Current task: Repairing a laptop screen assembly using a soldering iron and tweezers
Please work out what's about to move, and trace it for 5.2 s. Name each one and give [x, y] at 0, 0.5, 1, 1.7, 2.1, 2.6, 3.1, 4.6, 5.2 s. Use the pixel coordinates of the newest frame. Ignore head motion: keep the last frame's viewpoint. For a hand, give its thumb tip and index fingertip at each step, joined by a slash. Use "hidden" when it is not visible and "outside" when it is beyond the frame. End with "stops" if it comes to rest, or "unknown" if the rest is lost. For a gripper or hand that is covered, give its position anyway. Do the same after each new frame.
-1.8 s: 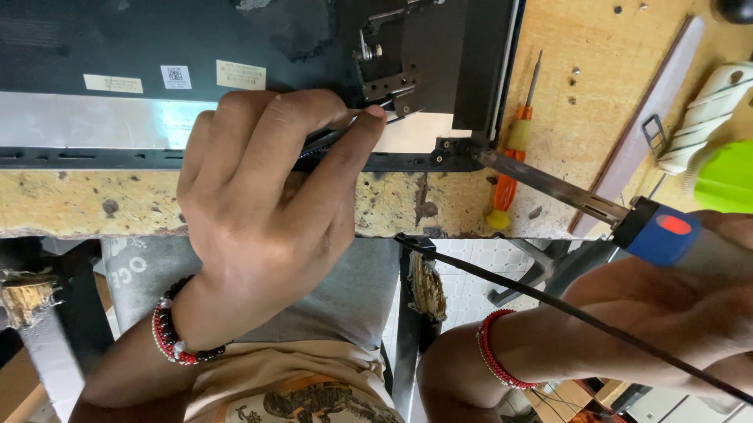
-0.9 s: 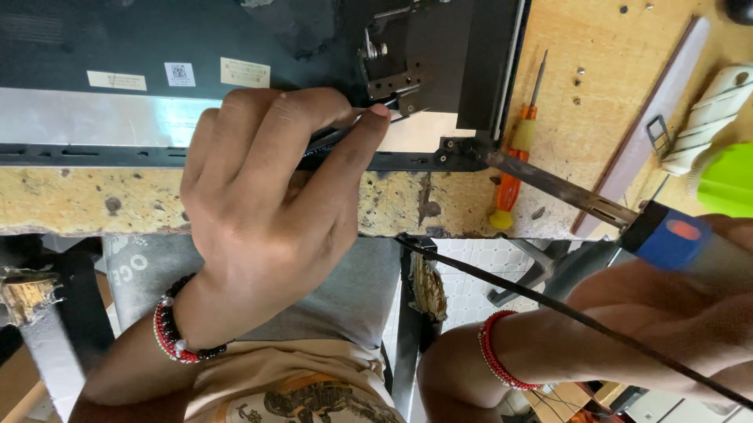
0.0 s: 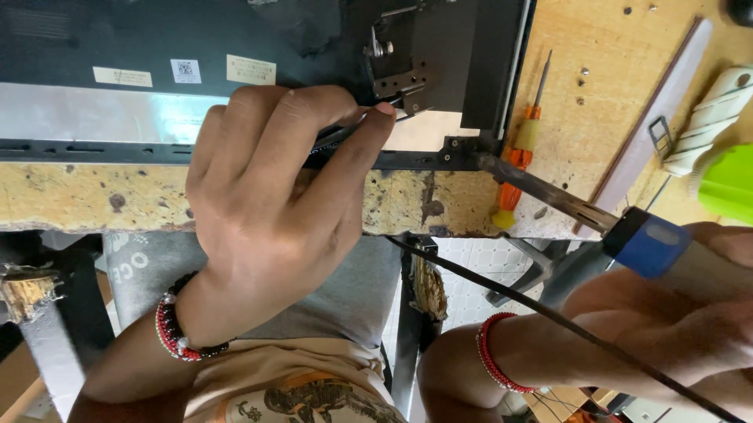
blue and grey soldering iron: [655, 244] [649, 238] [654, 237] [666, 244] [663, 242] [671, 245] [673, 245] [668, 246] [663, 246]
right hand: outside/[719, 281] outside/[731, 263] outside/[727, 270] outside/[705, 302] [742, 281]/[727, 256] outside/[744, 268] outside/[691, 301] [625, 320]/[601, 307] outside/[723, 271]

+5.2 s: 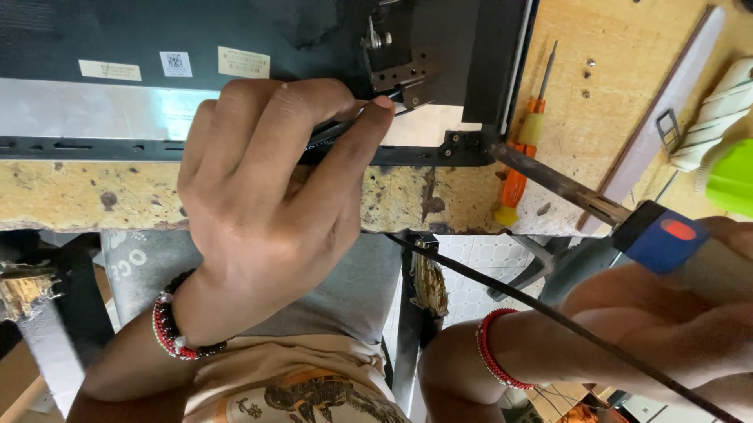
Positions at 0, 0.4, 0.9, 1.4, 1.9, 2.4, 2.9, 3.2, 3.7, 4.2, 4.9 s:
blue and grey soldering iron: [668, 240] [675, 242] [666, 237] [666, 238] [673, 244] [667, 241] [667, 245] [671, 243] [664, 241] [697, 249] [678, 249]
right hand: outside/[730, 266] outside/[710, 280] outside/[710, 302] outside/[737, 264] outside/[698, 272] outside/[714, 280] outside/[683, 301] outside/[671, 273] [738, 330]/[687, 302] outside/[740, 281] outside/[715, 304]

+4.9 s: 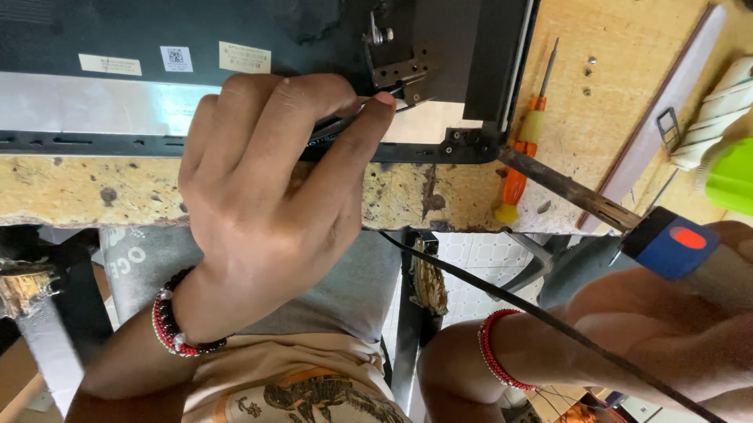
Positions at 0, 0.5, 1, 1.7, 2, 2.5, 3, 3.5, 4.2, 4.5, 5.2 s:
blue and grey soldering iron: [679, 246] outside outside outside outside [666, 321] [624, 300] [620, 314] [628, 303] [622, 292] [625, 294]
black tweezers: [338, 121] [328, 127] [306, 142] [275, 162] [261, 170] stops
left hand: [355, 104]/[383, 103] [344, 112]/[379, 107] [506, 183]/[571, 106] [445, 181]/[632, 52] [436, 173]/[599, 44] [474, 123]/[537, 61] [486, 122]/[533, 68] [469, 138]/[512, 73] [457, 138]/[528, 65] stops
right hand: outside/[716, 300] outside outside outside outside [674, 382]/[708, 379] [668, 376]/[669, 352] [661, 388]/[671, 368] [685, 381]/[683, 358] [677, 367]/[680, 350] [682, 369]/[690, 350]

